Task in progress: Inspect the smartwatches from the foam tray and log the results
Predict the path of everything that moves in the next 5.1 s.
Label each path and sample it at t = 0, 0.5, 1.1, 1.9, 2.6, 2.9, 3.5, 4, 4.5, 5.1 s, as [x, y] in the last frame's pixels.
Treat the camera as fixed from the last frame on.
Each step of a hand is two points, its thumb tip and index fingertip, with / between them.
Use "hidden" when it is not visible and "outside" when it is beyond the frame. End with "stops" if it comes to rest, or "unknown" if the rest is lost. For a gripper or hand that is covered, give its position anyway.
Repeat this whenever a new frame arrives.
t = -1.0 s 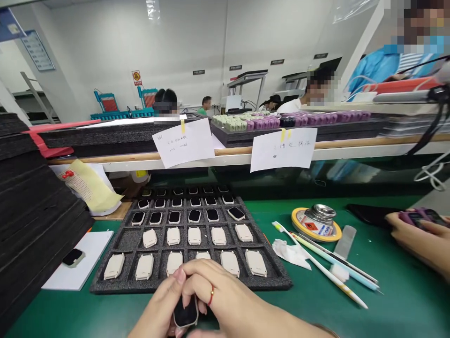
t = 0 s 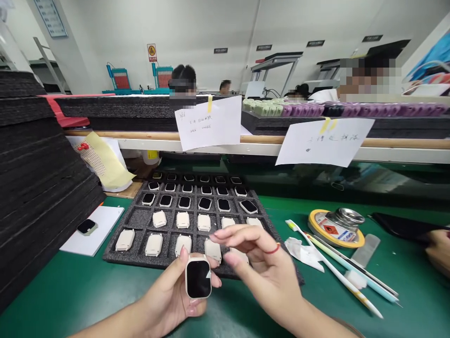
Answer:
white smartwatch: [198, 279] [197, 275] [197, 278] [201, 287] [196, 278] [174, 233] [140, 218] stops
stack of white smartwatches: hidden hidden hidden hidden hidden hidden hidden [204, 203] [214, 192] [239, 192]
left hand: [189, 245]/[213, 264] [188, 241]/[211, 263] [187, 244]/[211, 267] [197, 253]/[208, 276] [190, 241]/[208, 272] [174, 223]/[180, 227] [136, 208]/[141, 201] [191, 248]/[189, 253] [188, 252]/[183, 260] [190, 253]/[186, 253]
right hand: [223, 253]/[227, 247] [196, 300]/[194, 250] [226, 292]/[200, 286] [189, 315]/[187, 255] [193, 305]/[191, 254] [203, 264]/[196, 236] [198, 269]/[192, 260] [199, 206]/[198, 197] [210, 198]/[208, 190] [237, 199]/[232, 190]

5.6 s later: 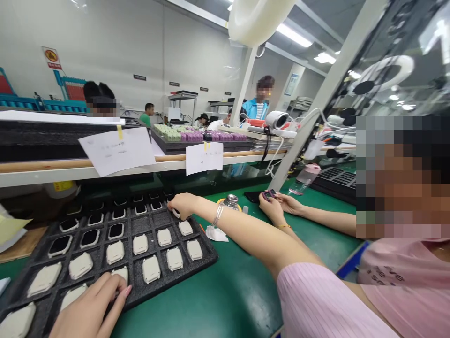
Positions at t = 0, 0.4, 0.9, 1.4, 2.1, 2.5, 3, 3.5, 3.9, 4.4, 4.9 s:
stack of white smartwatches: [174, 210] [129, 220] [115, 231] [137, 285] [140, 290] [140, 292] [130, 285] [130, 286] [130, 286] [133, 287] [132, 290]
white wiping cloth: [216, 234] [216, 234] [216, 234] [216, 234] [216, 234] [216, 234] [213, 235] [230, 218] [233, 201] [146, 287] [148, 274]
right hand: [175, 216]/[172, 211] [128, 227]/[127, 218] [110, 237]/[111, 226] [128, 308]/[119, 267] [134, 309]/[123, 252] [130, 318]/[122, 253] [205, 229]/[203, 231] [226, 205]/[229, 211] [232, 196]/[236, 199] [145, 282]/[146, 285] [136, 283]/[138, 287]

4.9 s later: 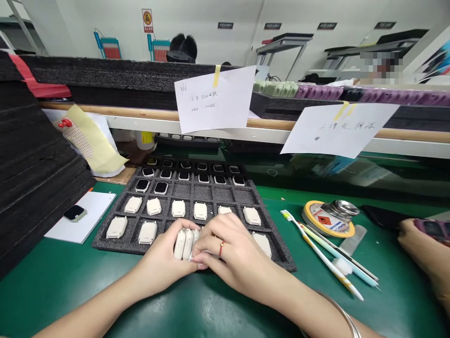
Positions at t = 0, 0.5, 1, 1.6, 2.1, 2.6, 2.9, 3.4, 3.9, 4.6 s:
stack of white smartwatches: [188, 244] [190, 244] [193, 248] [193, 251] [196, 253] [194, 256] [194, 259] [198, 275] [197, 275] [182, 243]
white wiping cloth: [208, 240] [211, 230] [226, 219] [222, 256] [215, 235] [253, 236] [274, 237] [307, 237] stops
left hand: [206, 262]/[196, 233] [207, 261]/[196, 234] [211, 273]/[199, 235] [214, 277]/[200, 239] [215, 276]/[200, 241] [215, 285]/[202, 238] [212, 283]/[197, 233] [199, 273]/[207, 253] [200, 272]/[211, 256] [201, 247]/[192, 224]
right hand: [196, 243]/[196, 246] [200, 227]/[199, 231] [222, 212]/[222, 216] [200, 249]/[201, 254] [204, 228]/[203, 234] unknown

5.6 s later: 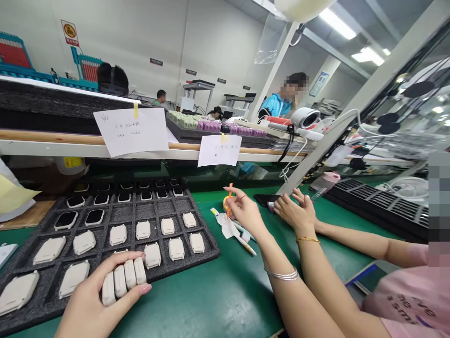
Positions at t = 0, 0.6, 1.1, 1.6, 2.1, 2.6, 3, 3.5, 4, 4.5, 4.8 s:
stack of white smartwatches: [124, 280] [135, 277] [137, 282] stops
orange plastic pry stick: [229, 200] [259, 197] [184, 268] [186, 289] [183, 297] [178, 301] [179, 302] [186, 291] [188, 294] [179, 304] [178, 304]
left hand: [146, 276]/[137, 256] [150, 280]/[145, 261] [152, 284]/[148, 262] stops
right hand: [226, 198]/[225, 192] [242, 187]/[240, 200] [161, 268]/[159, 273] [162, 282]/[156, 286] [161, 281]/[156, 289] [158, 282]/[156, 292] [158, 282]/[157, 292] [162, 281]/[159, 288] [167, 283]/[159, 284] [163, 286]/[157, 296] [163, 285]/[157, 297]

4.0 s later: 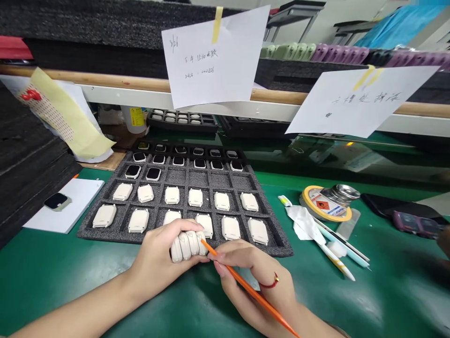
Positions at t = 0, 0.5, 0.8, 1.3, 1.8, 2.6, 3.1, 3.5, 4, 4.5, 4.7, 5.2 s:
white wiping cloth: [304, 223] [304, 223] [304, 223] [304, 223] [304, 223] [304, 223] [304, 223] [304, 223] [304, 223] [304, 223] [298, 211] [296, 202]
orange plastic pry stick: [250, 289] [235, 291] [234, 291] [234, 293] [251, 283] [237, 288] [234, 290] [240, 286] [240, 287] [307, 208] [301, 261] [301, 261]
right hand: [223, 263]/[217, 265] [218, 265]/[213, 275] [218, 263]/[212, 276] [219, 265]/[215, 279] [225, 258]/[217, 259] [224, 267]/[218, 275] [221, 266]/[216, 278] [224, 263]/[220, 272] [223, 264]/[219, 272] [284, 201]/[297, 225] [283, 209]/[296, 228] [296, 196]/[295, 199]

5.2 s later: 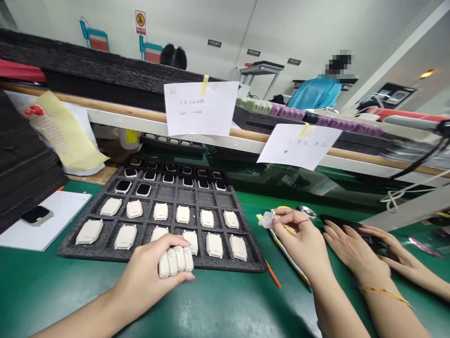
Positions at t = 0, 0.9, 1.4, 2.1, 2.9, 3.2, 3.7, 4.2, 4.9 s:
stack of white smartwatches: [176, 261] [178, 260] [178, 261] [177, 268] [174, 267] [172, 272] [168, 277] [185, 268] [184, 264]
white wiping cloth: [269, 220] [186, 263] [216, 253] [215, 243] [263, 233] [264, 247] stops
left hand: [188, 272]/[185, 250] [190, 273]/[187, 252] [192, 272]/[187, 249] [193, 281]/[189, 253] [192, 283]/[187, 252] [192, 291]/[187, 256] [185, 288]/[186, 255] [198, 323]/[171, 210] [185, 266]/[184, 246]
right hand: [268, 215]/[268, 217] [198, 255]/[192, 259] [217, 247]/[217, 238] [212, 241]/[208, 244] [259, 220]/[256, 221] [246, 224]/[242, 222] [147, 305]/[156, 225] [165, 290]/[188, 203] [171, 279]/[180, 205]

